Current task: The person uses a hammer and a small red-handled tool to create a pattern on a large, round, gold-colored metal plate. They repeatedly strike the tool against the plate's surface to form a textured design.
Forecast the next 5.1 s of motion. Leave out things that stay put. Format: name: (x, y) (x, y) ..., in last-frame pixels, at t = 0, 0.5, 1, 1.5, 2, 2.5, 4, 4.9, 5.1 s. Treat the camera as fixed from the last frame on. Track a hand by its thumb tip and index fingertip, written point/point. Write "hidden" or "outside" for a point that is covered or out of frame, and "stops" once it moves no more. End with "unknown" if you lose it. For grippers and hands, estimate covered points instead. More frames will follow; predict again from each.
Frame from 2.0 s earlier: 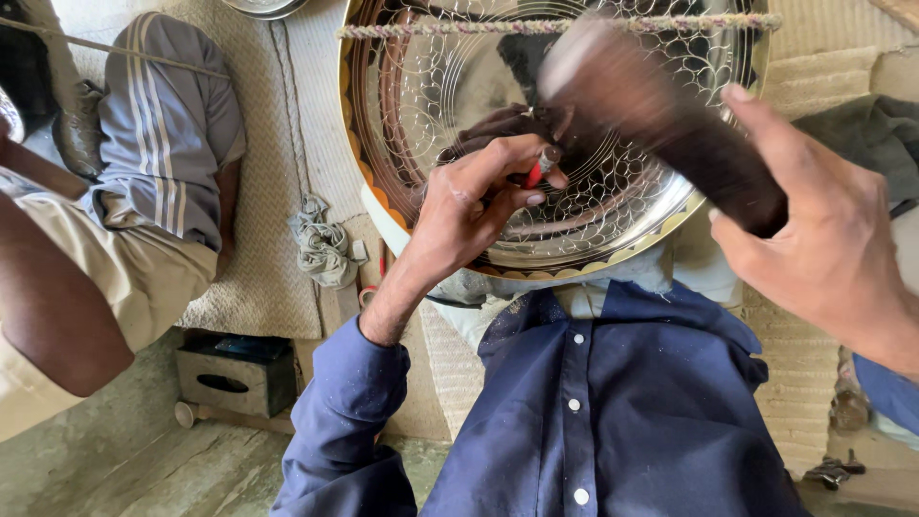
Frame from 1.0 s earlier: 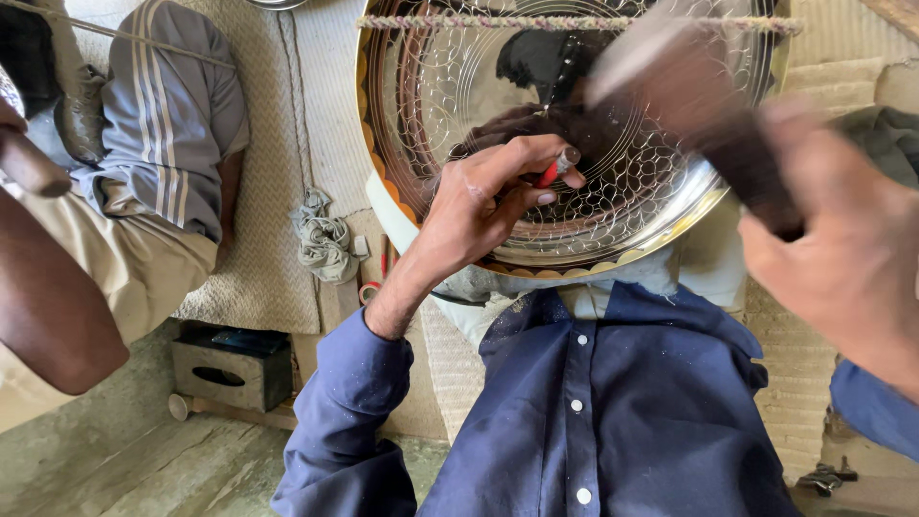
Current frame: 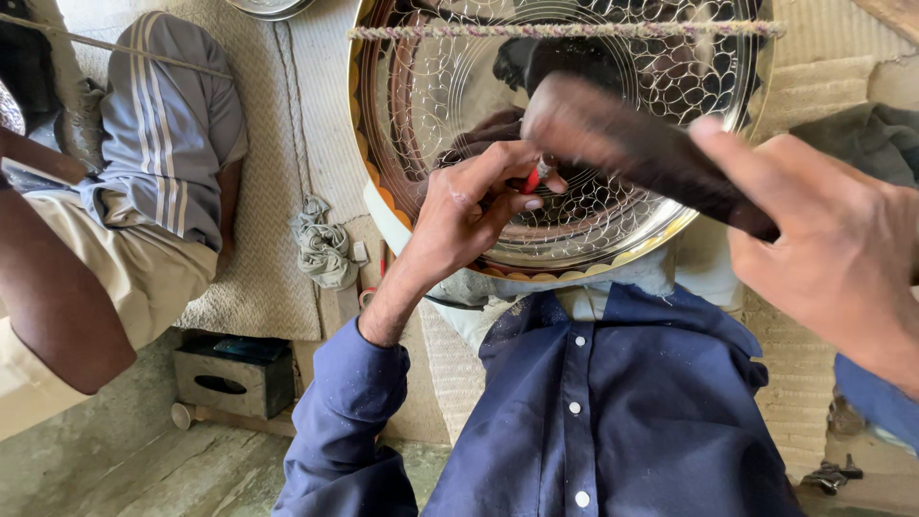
dark wooden mallet: (653, 155) (652, 158) (662, 145) (719, 116) (649, 167) (825, 208) (691, 135) (677, 149) (711, 126)
small red-handled chisel: (536, 175) (535, 177) (539, 178) (540, 177) (534, 188) (508, 135) (550, 161) (552, 168) (553, 169)
left hand: (530, 196)/(543, 160) (529, 199)/(539, 159) (533, 200)/(545, 155) (530, 201)/(543, 159) (528, 202)/(544, 159) (515, 170)/(505, 115) (541, 186)/(561, 136) (545, 190)/(567, 141) (544, 190)/(566, 145)
right hand: (735, 204)/(725, 113) (726, 212)/(712, 123) (730, 210)/(704, 123) (726, 213)/(728, 111) (737, 210)/(732, 110) (717, 241)/(771, 213) (735, 206)/(764, 128) (732, 213)/(742, 120) (733, 208)/(763, 119)

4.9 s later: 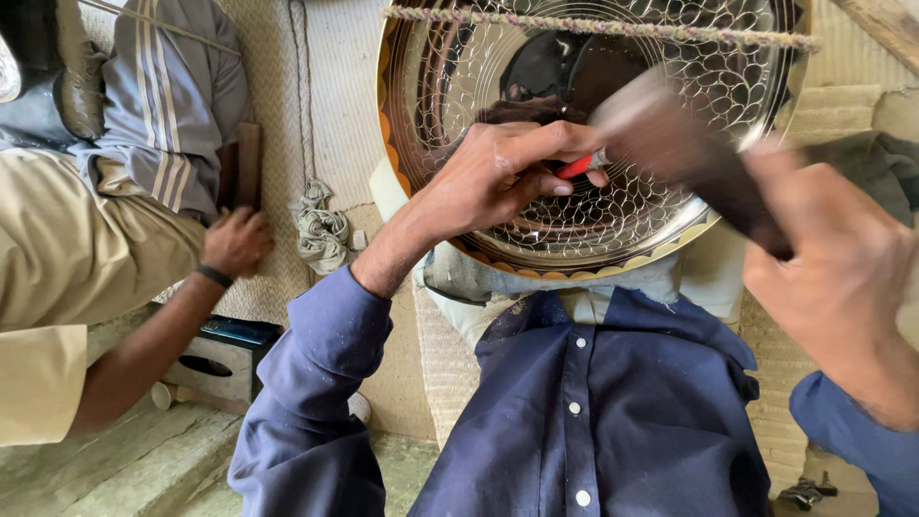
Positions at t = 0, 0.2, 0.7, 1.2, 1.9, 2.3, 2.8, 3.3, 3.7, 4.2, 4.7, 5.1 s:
dark wooden mallet: (701, 161) (738, 140) (705, 173) (694, 187) (833, 204) (764, 157) (688, 174) (690, 177) (701, 164) (689, 174) (700, 164) (842, 130)
left hand: (568, 189)/(599, 141) (566, 189)/(597, 145) (564, 189)/(598, 150) (563, 197)/(603, 149) (547, 181)/(595, 140) (557, 184)/(596, 145) (558, 189)/(589, 149) (557, 192)/(579, 149) (553, 192)/(589, 140) (552, 192)/(579, 146) (551, 193)/(580, 149) (551, 195)/(578, 141)
right hand: (747, 229)/(772, 137) (749, 224)/(794, 137) (764, 224)/(789, 146) (773, 232)/(774, 162) (775, 246)/(846, 197) (748, 232)/(802, 162) (745, 233)/(782, 151) (744, 233)/(791, 144) (743, 234)/(775, 142) (743, 238)/(777, 146) (750, 224)/(792, 141) (753, 225)/(807, 162)

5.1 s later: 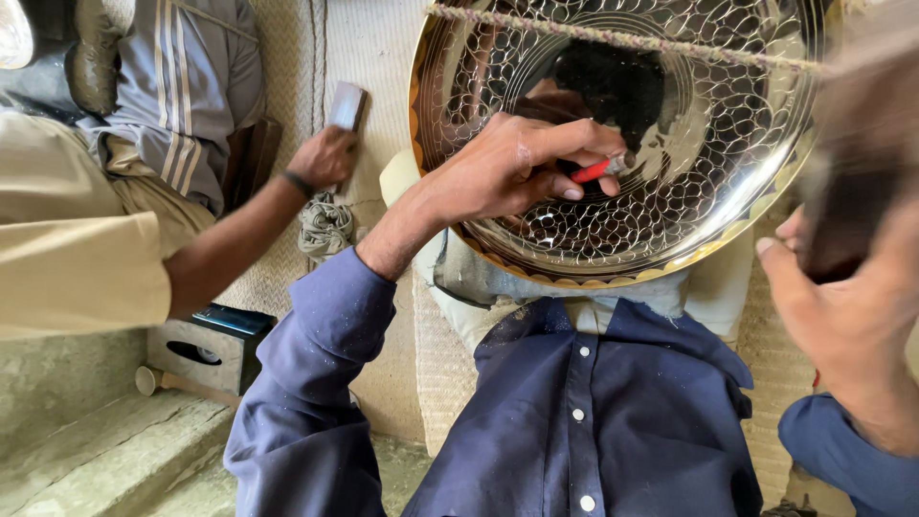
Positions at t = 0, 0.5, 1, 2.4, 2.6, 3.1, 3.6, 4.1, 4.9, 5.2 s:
dark wooden mallet: (862, 158) (714, 190) (784, 198) (701, 200) (686, 209) (743, 183) (706, 220) (697, 232) (868, 292) (758, 187)
small red-handled chisel: (595, 171) (591, 174) (581, 158) (595, 204) (594, 208) (598, 205) (596, 209) (592, 214) (593, 196) (595, 198)
left hand: (578, 196)/(615, 144) (582, 200)/(621, 148) (576, 188)/(603, 140) (580, 225)/(621, 181) (581, 229)/(617, 187) (577, 225)/(621, 181) (579, 228)/(618, 196) (578, 230)/(620, 190) (580, 218)/(609, 174) (580, 217)/(614, 176)
right hand: (767, 243)/(826, 186) (769, 252)/(798, 155) (768, 259)/(836, 205) (737, 264)/(790, 198) (742, 268)/(782, 192) (758, 262)/(782, 179) (779, 276)/(791, 197) (772, 286)/(775, 206) (805, 271)/(825, 276) (747, 267)/(777, 190)

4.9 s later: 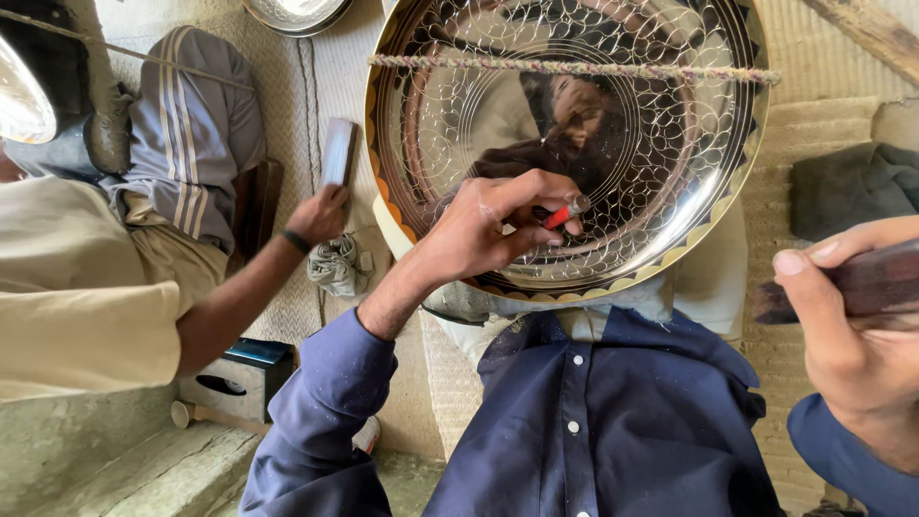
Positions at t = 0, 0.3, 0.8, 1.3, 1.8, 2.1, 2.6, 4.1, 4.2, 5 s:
dark wooden mallet: (859, 283) (723, 190) (842, 172) (657, 196) (678, 191) (668, 207) (840, 160) (784, 241) (782, 243) (786, 186)
small red-handled chisel: (563, 214) (565, 216) (565, 211) (562, 217) (564, 213) (565, 217) (570, 213) (552, 224) (552, 226) (559, 235)
left hand: (555, 236)/(573, 192) (555, 234)/(578, 194) (547, 228)/(574, 188) (549, 234)/(577, 192) (544, 229)/(578, 195) (548, 231)/(581, 196) (547, 228)/(584, 192) (548, 257)/(560, 195) (548, 259)/(560, 196) (549, 271)/(566, 210)
right hand: (792, 266)/(813, 270) (726, 268)/(737, 192) (741, 251)/(792, 180) (736, 257)/(721, 174) (739, 258)/(745, 174) (739, 259)/(755, 183) (733, 240)/(772, 182) (708, 339)/(736, 306) (707, 349)/(734, 309) (697, 308)/(736, 195)

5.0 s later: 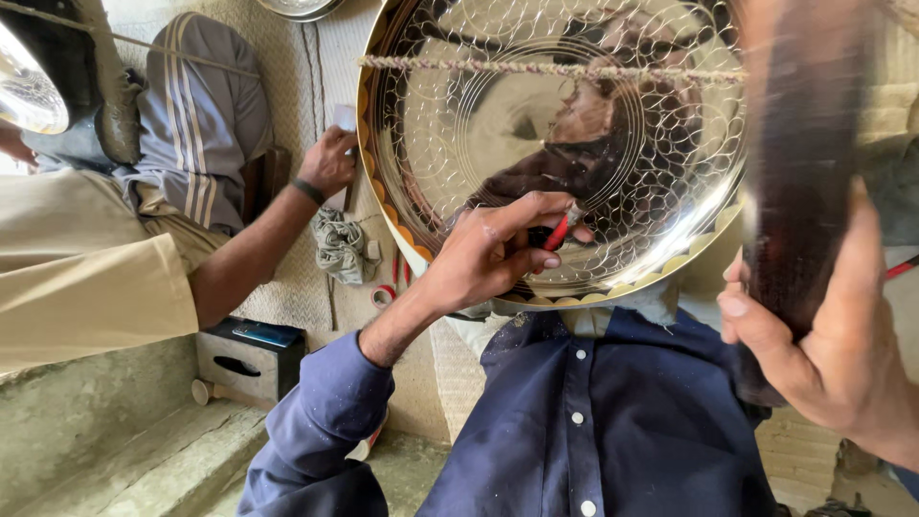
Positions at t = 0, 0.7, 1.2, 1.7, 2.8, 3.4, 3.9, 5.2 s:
dark wooden mallet: (801, 180) (697, 212) (713, 215) (750, 196) (656, 245) (648, 259) (684, 255) (796, 288)
small red-handled chisel: (561, 230) (563, 232) (563, 234) (564, 231) (566, 237) (563, 240) (567, 240) (557, 212)
left hand: (552, 266)/(568, 203) (557, 263)/(574, 197) (559, 261)/(578, 198) (558, 265)/(577, 200) (557, 266)/(578, 207) (554, 266)/(583, 206) (552, 268)/(586, 211) (559, 242)/(561, 182)
right hand: (703, 306)/(748, 188) (697, 307)/(727, 203) (694, 307)/(729, 205) (711, 307)/(753, 214) (699, 330)/(741, 225) (686, 354)/(711, 255) (692, 357)/(726, 258) (705, 308)/(737, 278)

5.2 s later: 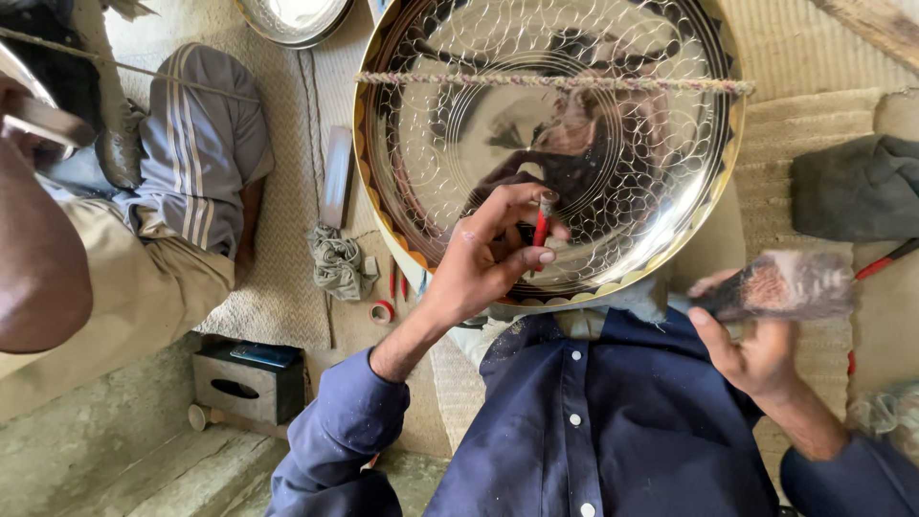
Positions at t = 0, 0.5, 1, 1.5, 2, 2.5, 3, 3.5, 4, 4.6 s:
dark wooden mallet: (775, 287) (768, 204) (631, 223) (641, 195) (620, 227) (636, 211) (628, 231) (625, 230) (623, 235) (687, 198)
small red-handled chisel: (541, 224) (550, 232) (554, 237) stops
left hand: (545, 253)/(543, 196) (547, 265)/(558, 204) (551, 266)/(567, 206) (555, 263)/(564, 203) (554, 266)/(568, 204) (554, 266)/(569, 208) (557, 269)/(572, 209) (553, 269)/(570, 211) stops
right hand: (691, 310)/(719, 280) (721, 322)/(751, 248) (698, 316)/(703, 224) (683, 301)/(704, 199) (685, 304)/(713, 196) (686, 312)/(706, 209) (682, 320)/(700, 215) (685, 314)/(712, 215) (682, 317)/(708, 215) (694, 311)/(725, 224)

